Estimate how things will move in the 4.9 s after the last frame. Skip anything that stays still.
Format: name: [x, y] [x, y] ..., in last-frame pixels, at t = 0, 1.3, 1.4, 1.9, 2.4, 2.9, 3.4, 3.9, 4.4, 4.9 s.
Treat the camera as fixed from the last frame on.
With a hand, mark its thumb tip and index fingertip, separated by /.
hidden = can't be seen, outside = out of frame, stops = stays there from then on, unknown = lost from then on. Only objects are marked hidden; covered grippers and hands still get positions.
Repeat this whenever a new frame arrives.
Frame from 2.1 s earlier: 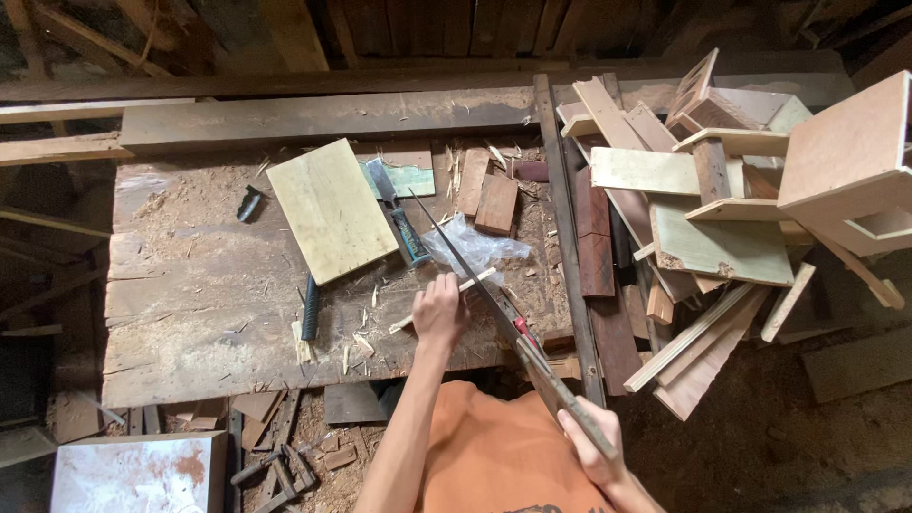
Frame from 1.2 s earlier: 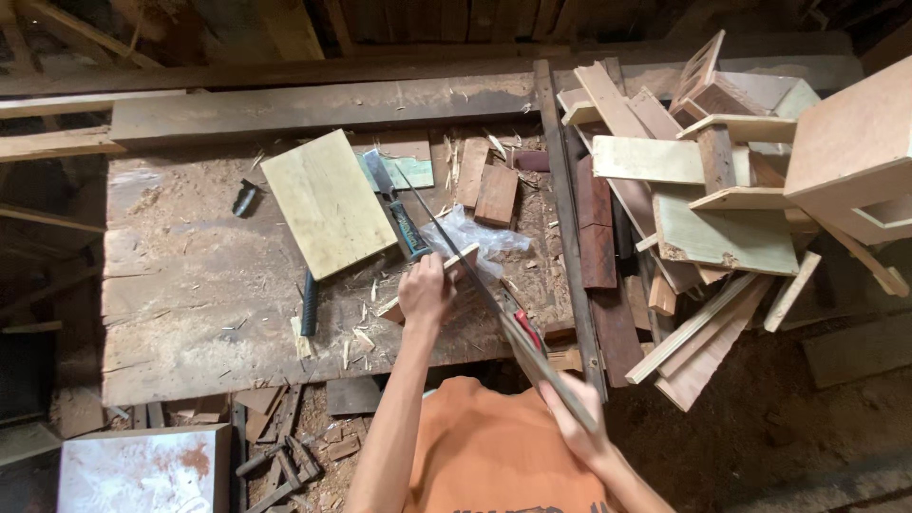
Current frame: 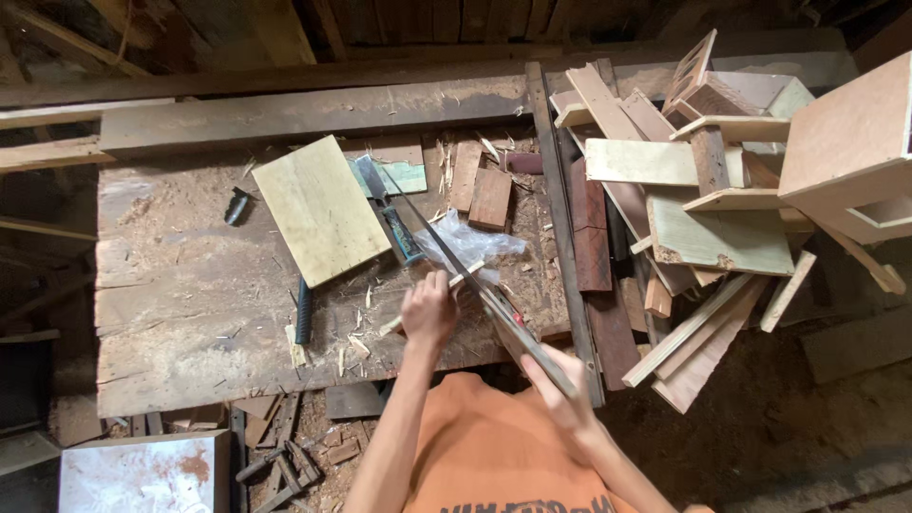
hand saw with wooden handle: [477, 288] [496, 314] [504, 322] [508, 324] [511, 331] [506, 323] [508, 325] [511, 332] [503, 318] [506, 329]
right hand: [529, 362]/[531, 376] [552, 393]/[546, 398] [556, 398]/[558, 412] [564, 401]/[560, 411] [567, 406]/[564, 418] [564, 408]/[562, 418] [566, 406]/[562, 415] [568, 414]/[569, 432] [557, 400]/[552, 409] [560, 408]/[557, 419]

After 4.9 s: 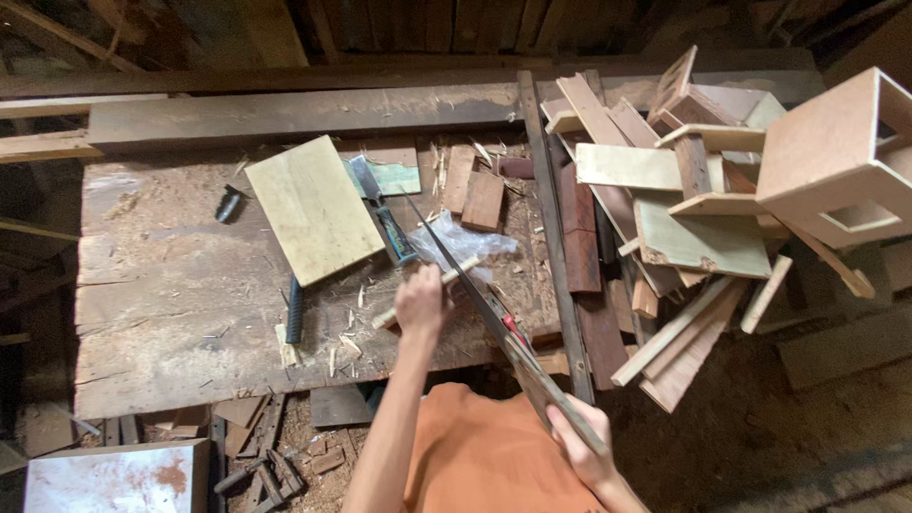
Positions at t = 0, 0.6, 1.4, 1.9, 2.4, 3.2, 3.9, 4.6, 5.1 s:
hand saw with wooden handle: [500, 332] [497, 329] [494, 316] [498, 319] [492, 316] [473, 292] [483, 313] [481, 302] [476, 299]
right hand: [554, 410]/[551, 421] [551, 407]/[550, 421] [547, 396]/[547, 408] [547, 390]/[548, 404] [541, 398]/[547, 413] [522, 368]/[520, 379] [536, 394]/[533, 399] [530, 382]/[530, 393] [526, 374]/[530, 390]

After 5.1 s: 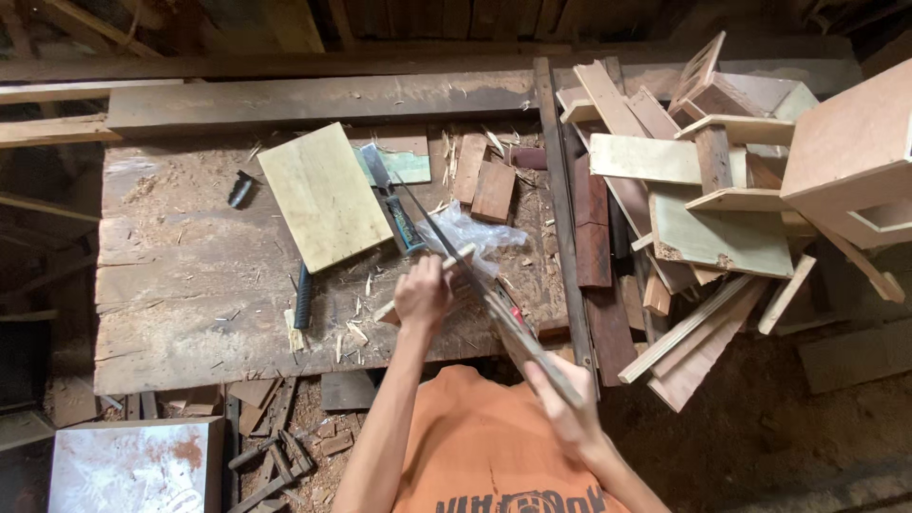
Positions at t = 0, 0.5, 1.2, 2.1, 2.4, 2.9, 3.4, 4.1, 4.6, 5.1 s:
hand saw with wooden handle: [484, 292] [484, 285] [533, 252] [490, 276] [487, 280] [494, 285] [480, 289] [487, 283] [484, 286] [478, 279]
left hand: [444, 263]/[437, 269] [448, 276]/[438, 254] [451, 262]/[437, 260] [442, 258]/[435, 243] [447, 268]/[438, 242] [449, 269]/[439, 246] [442, 258]/[431, 254] [457, 271]/[450, 267] [456, 270]/[451, 273] [458, 273]/[451, 278]
right hand: [534, 370]/[537, 385] [530, 350]/[526, 355] [578, 324]/[575, 341] [532, 331]/[536, 354] [531, 332]/[533, 356] [552, 336]/[549, 359] [527, 361]/[524, 363] [535, 364]/[534, 377] [532, 363]/[538, 380] [524, 357]/[525, 371]

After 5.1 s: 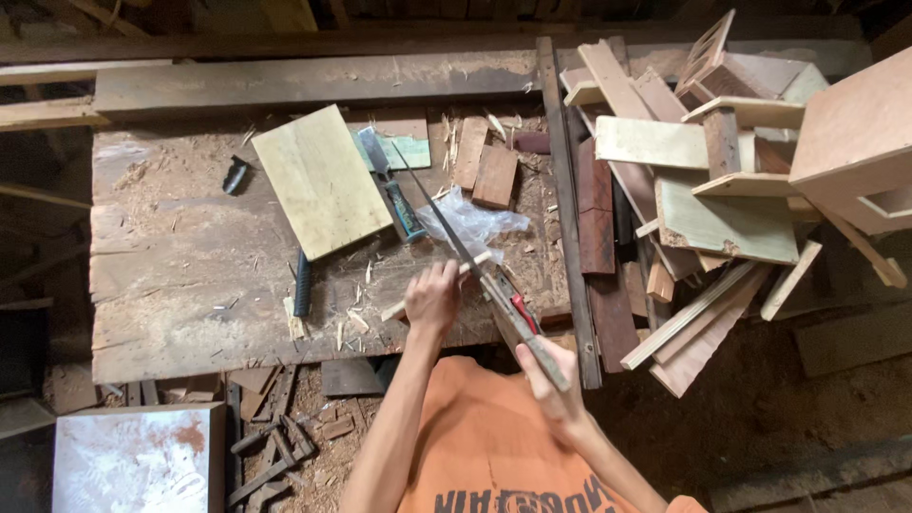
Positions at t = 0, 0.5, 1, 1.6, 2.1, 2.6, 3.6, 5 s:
hand saw with wooden handle: [479, 274] [483, 275] [495, 289] [517, 321] [487, 283] [483, 276] [494, 292] [492, 286]
right hand: [525, 353]/[526, 366] [532, 357]/[532, 369] [541, 363]/[541, 377] [564, 396]/[568, 413] [534, 359]/[539, 377] [533, 358]/[537, 373] [544, 371]/[542, 384] [544, 366]/[547, 382]

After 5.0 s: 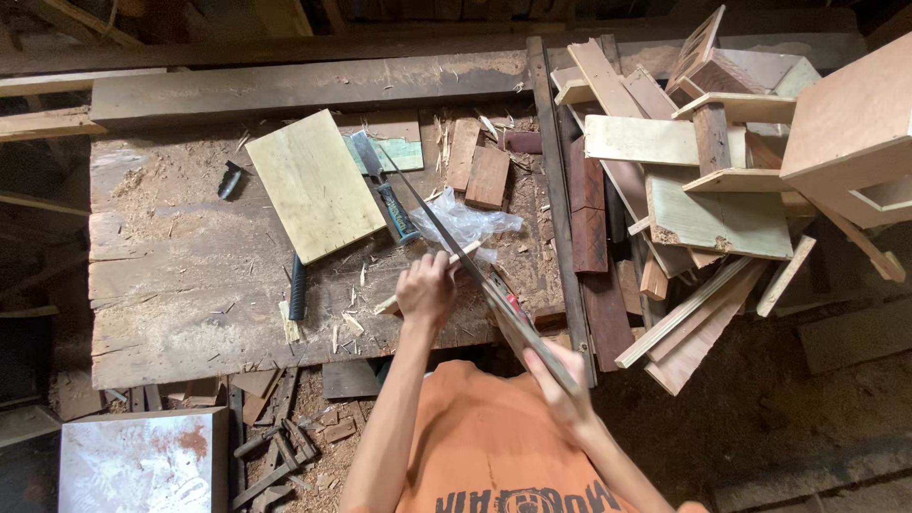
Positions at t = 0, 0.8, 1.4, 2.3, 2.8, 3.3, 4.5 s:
hand saw with wooden handle: [482, 281] [521, 333] [518, 329] [491, 294] [483, 284] [480, 278] [485, 286]
right hand: [534, 359]/[538, 375] [584, 418]/[584, 434] [582, 418]/[578, 429] [548, 376]/[546, 383] [539, 363]/[542, 376] [531, 355]/[535, 370] [540, 371]/[537, 378]

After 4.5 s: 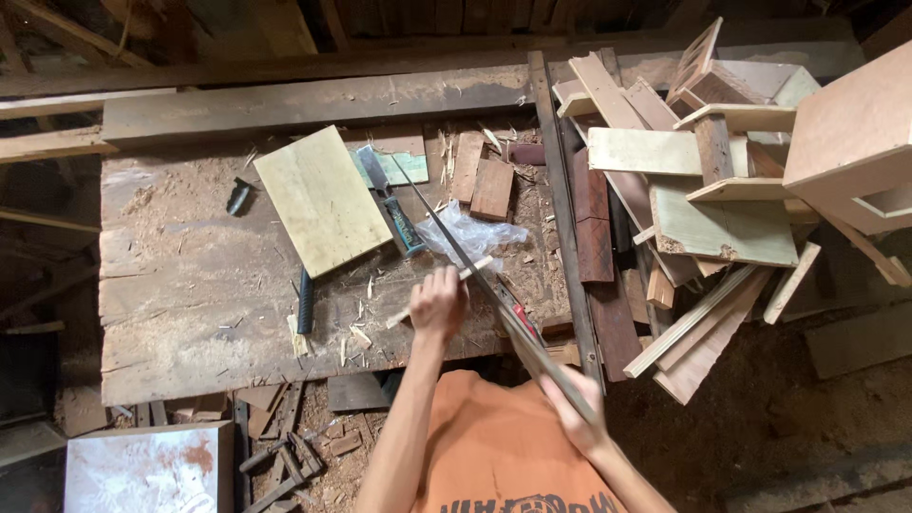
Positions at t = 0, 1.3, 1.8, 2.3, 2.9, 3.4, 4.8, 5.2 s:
hand saw with wooden handle: [494, 296] [516, 326] [515, 324] [514, 325] [514, 325] [521, 326] [485, 278] [501, 303]
right hand: [549, 382]/[546, 388] [572, 402]/[574, 417] [575, 400]/[574, 412] [573, 406]/[576, 420] [568, 403]/[568, 414] [577, 411]/[573, 420] [533, 348]/[538, 367] [557, 380]/[559, 398]

